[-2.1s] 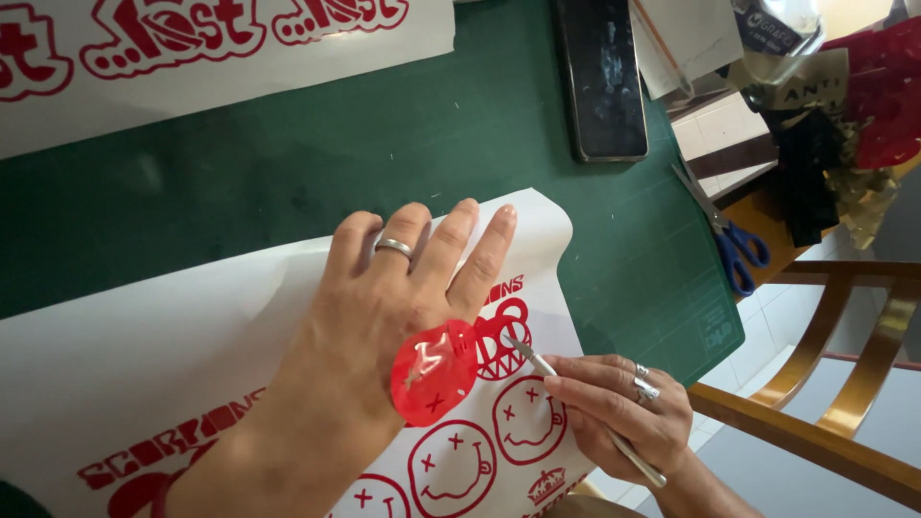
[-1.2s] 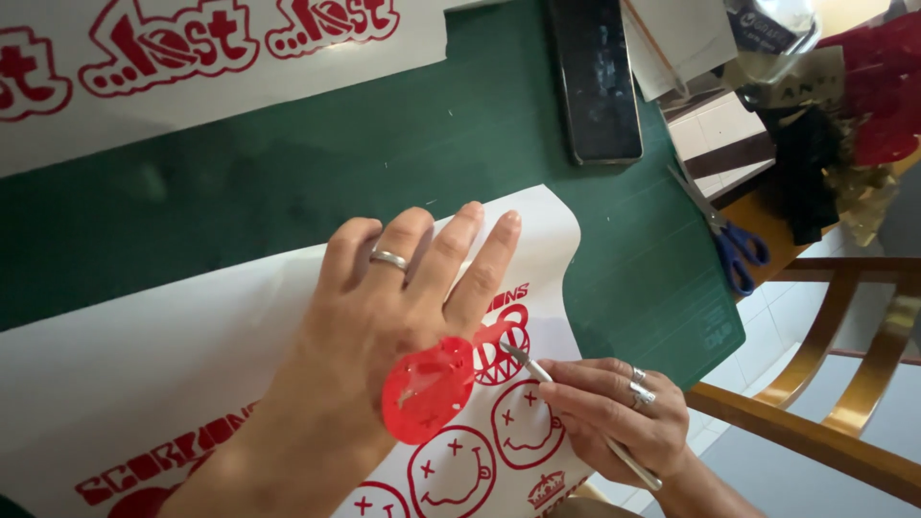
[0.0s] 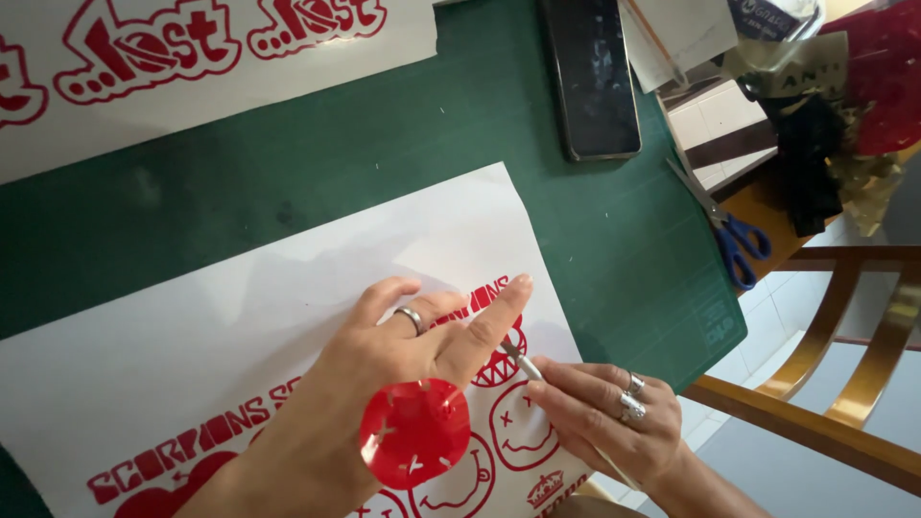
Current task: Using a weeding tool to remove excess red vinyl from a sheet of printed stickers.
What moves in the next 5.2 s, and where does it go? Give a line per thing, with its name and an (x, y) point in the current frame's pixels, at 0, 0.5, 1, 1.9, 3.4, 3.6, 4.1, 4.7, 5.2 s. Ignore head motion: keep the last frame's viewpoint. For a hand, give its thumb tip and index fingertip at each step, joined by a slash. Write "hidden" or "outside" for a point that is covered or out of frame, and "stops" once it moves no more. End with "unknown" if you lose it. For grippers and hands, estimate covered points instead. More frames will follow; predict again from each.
round red vinyl scrap: (414, 433) (419, 430) (422, 431) (425, 429) (434, 422) (435, 422) (451, 405) (454, 402) (444, 411)
left hand: (479, 360)/(516, 284) (471, 360)/(522, 277) (475, 356)/(525, 279) (473, 358)/(525, 279) (472, 367)/(524, 276) (466, 361)/(529, 276) (483, 340)/(547, 279) stops

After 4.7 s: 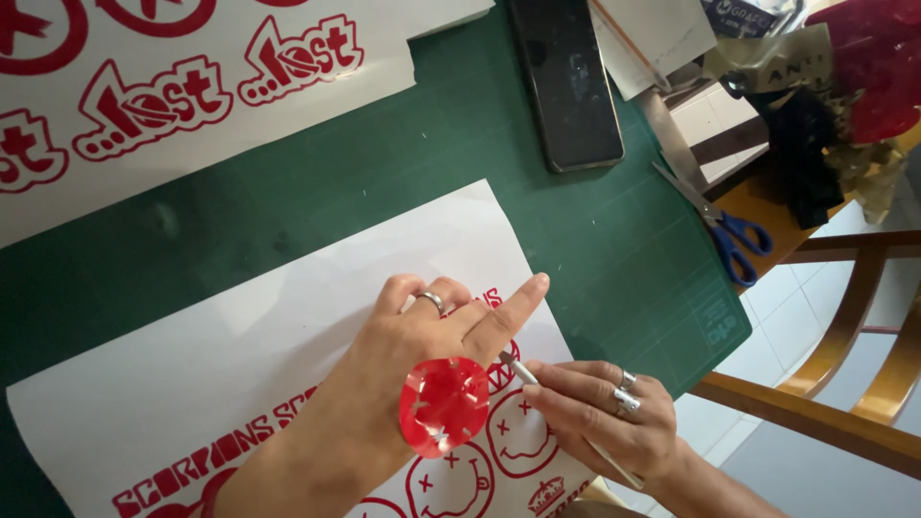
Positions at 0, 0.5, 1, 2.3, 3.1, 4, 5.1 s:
silver craft knife: (570, 416) (570, 418) (573, 420) (662, 335) (569, 302) (545, 428) (530, 436)
round red vinyl scrap: (443, 406) (432, 415) (362, 445) (454, 412) (483, 326) (395, 439) (387, 446)
left hand: (475, 343)/(539, 285) (469, 348)/(531, 284) (455, 361)/(470, 277) (530, 386)/(580, 262) (475, 290)/(485, 214) (442, 409)/(428, 294) (442, 411)/(424, 300)
right hand: (547, 416)/(531, 389) (548, 422)/(534, 392) (551, 418)/(538, 397) (591, 340)/(610, 359) (469, 367)/(513, 322) (533, 436)/(518, 415) (519, 464)/(516, 435)

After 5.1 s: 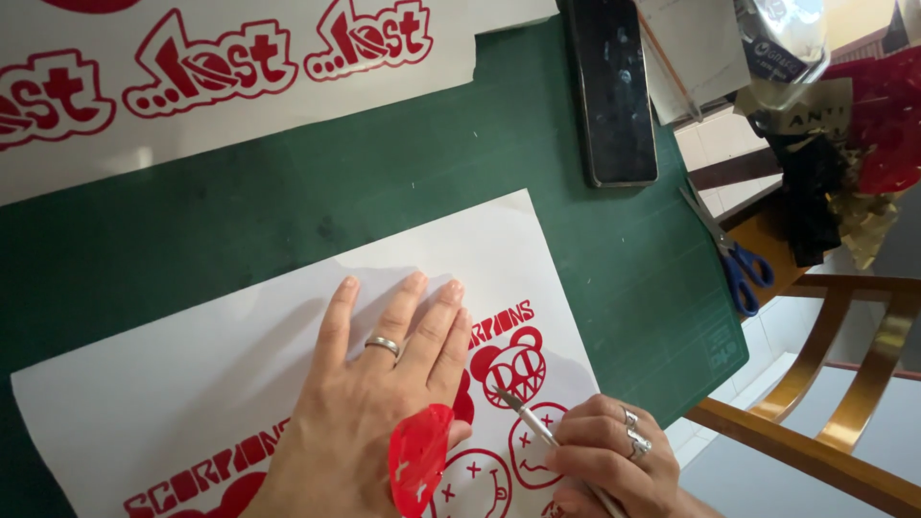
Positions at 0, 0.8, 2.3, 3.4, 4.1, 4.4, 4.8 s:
silver craft knife: (567, 458) (562, 456) (610, 387) (608, 380) (607, 382) (604, 380) (601, 370)
white sheet with red Scorpions, bear and smiley stickers: (325, 417) (325, 417) (336, 431) (350, 423) (352, 420) (359, 415) (351, 412)
round red vinyl scrap: (419, 458) (420, 453) (380, 388) (370, 401) (370, 391) (381, 391) (424, 437)
left hand: (471, 424)/(467, 311) (471, 420)/(466, 307) (448, 337)/(440, 233) (446, 336)/(440, 237) (435, 331)/(431, 235) (438, 328)/(440, 233) (475, 387)/(488, 352)
right hand: (558, 486)/(549, 455) (564, 459)/(544, 445) (613, 363)/(577, 382) (599, 357)/(572, 378) (587, 361)/(569, 381) (586, 362)/(565, 378) (581, 350)/(560, 371)

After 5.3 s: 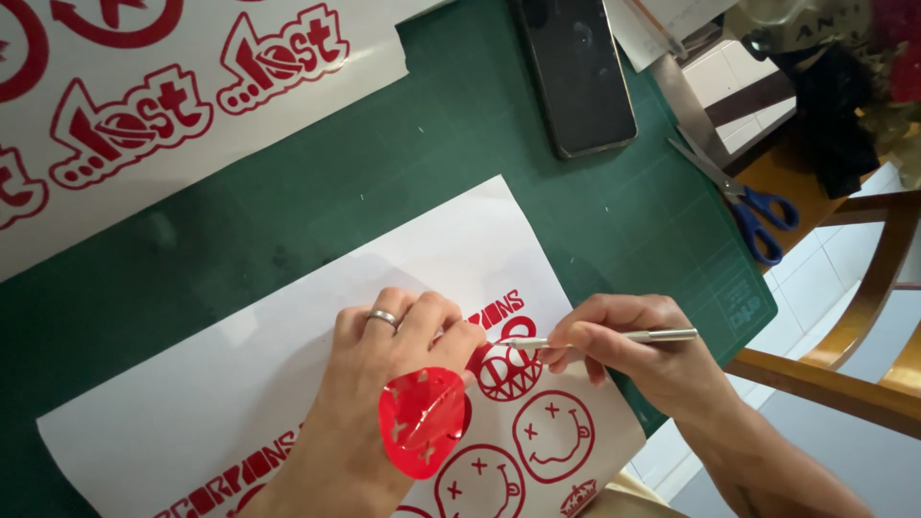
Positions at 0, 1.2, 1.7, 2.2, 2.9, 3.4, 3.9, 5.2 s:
silver craft knife: (593, 340) (597, 337) (593, 339) (594, 342) (592, 404) stops
round red vinyl scrap: (422, 422) (422, 418) (422, 418) (419, 417) (415, 443) (412, 440) (416, 433) (472, 412)
left hand: (468, 376)/(474, 346) (460, 371)/(472, 340) (459, 369)/(476, 341) (450, 366)/(472, 336) (467, 362)/(491, 315) (459, 375)/(473, 344) (462, 379)/(478, 339) (466, 362)/(474, 366)
right hand: (569, 329)/(551, 349) (579, 322)/(553, 344) (569, 327)/(546, 349) (572, 328)/(549, 352) (573, 402)/(551, 386) (565, 402)/(546, 382) (560, 409)/(543, 378) (566, 401)/(542, 383)

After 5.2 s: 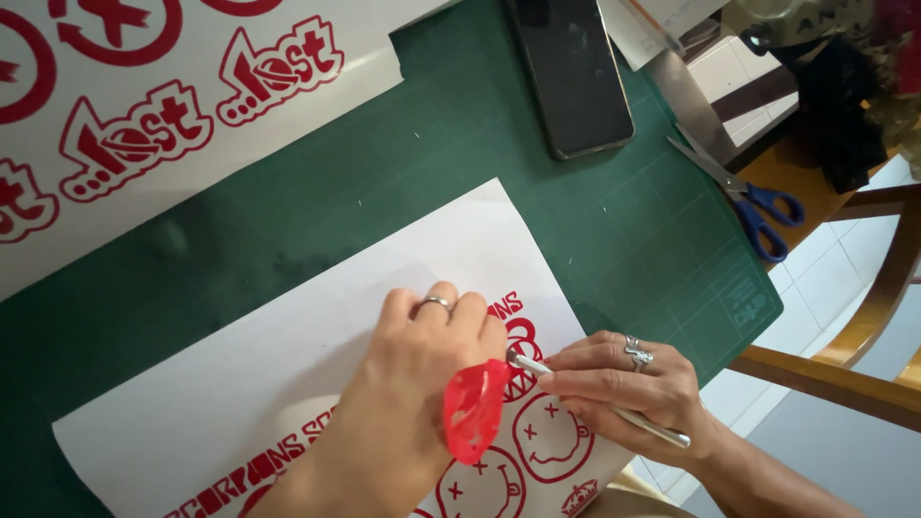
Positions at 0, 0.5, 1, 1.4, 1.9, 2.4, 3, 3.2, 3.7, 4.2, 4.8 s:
round red vinyl scrap: (475, 410) (458, 397) (433, 396) (436, 398) (443, 395) (404, 411) (364, 425) (353, 410) (358, 395) (367, 412) (386, 415)
left hand: (469, 360)/(477, 364) (468, 344)/(471, 362) (452, 352)/(464, 373) (444, 357)/(463, 374) (454, 354)/(464, 375) (437, 378)/(450, 371) (459, 387)/(456, 385) (466, 400)/(452, 362) (478, 351)/(456, 340) (431, 365)/(435, 394) (441, 359)/(436, 388)
right hand: (568, 399)/(544, 380) (570, 398)/(551, 384) (568, 403)/(545, 384) (567, 403)/(546, 384) (563, 411)/(542, 381) (569, 401)/(545, 384) (571, 401)/(546, 383) (580, 403)/(558, 391) (583, 407)/(560, 401) (575, 408)/(553, 393) (575, 410)/(554, 391)

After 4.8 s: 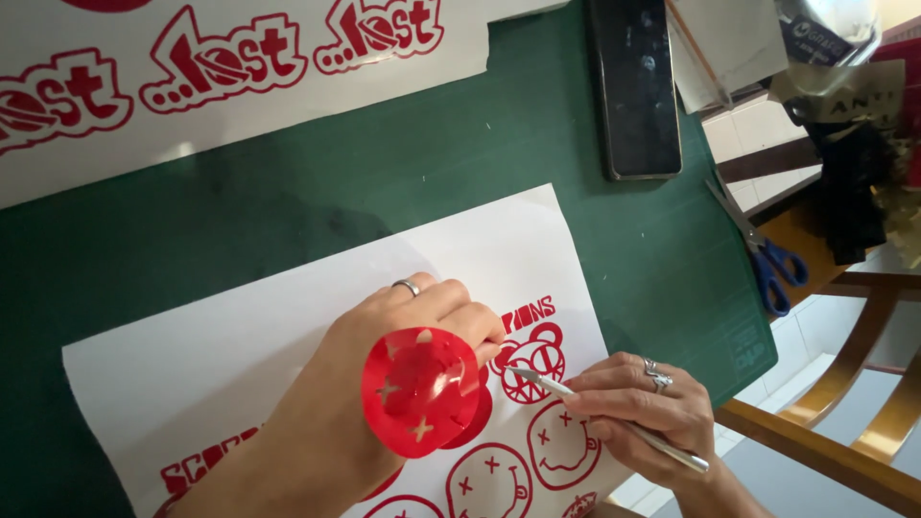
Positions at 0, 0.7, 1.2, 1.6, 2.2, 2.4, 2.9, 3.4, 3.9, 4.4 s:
silver craft knife: (607, 416) (607, 419) (608, 421) (611, 421) (612, 420) (612, 419) (615, 419) (617, 423) (634, 408) (703, 372)
round red vinyl scrap: (420, 391) (422, 398) (423, 401) (422, 401) (415, 392) (401, 369) (379, 343) (390, 355) (374, 338) (383, 342)
left hand: (484, 345)/(473, 373) (484, 342)/(461, 379) (485, 352)/(468, 380) (486, 349)/(470, 377) (488, 347)/(470, 370) (496, 354)/(507, 327) (485, 329)/(498, 346) (490, 336)/(517, 334) (475, 328)/(506, 333) (487, 335)/(529, 325)
right hand: (591, 420)/(571, 399) (590, 420)/(566, 404) (591, 423)/(568, 405) (592, 421)/(571, 402) (594, 426)/(572, 405) (596, 428)/(575, 403) (601, 430)/(581, 403) (603, 429)/(578, 410) (624, 419)/(603, 396) (715, 400)/(657, 371)

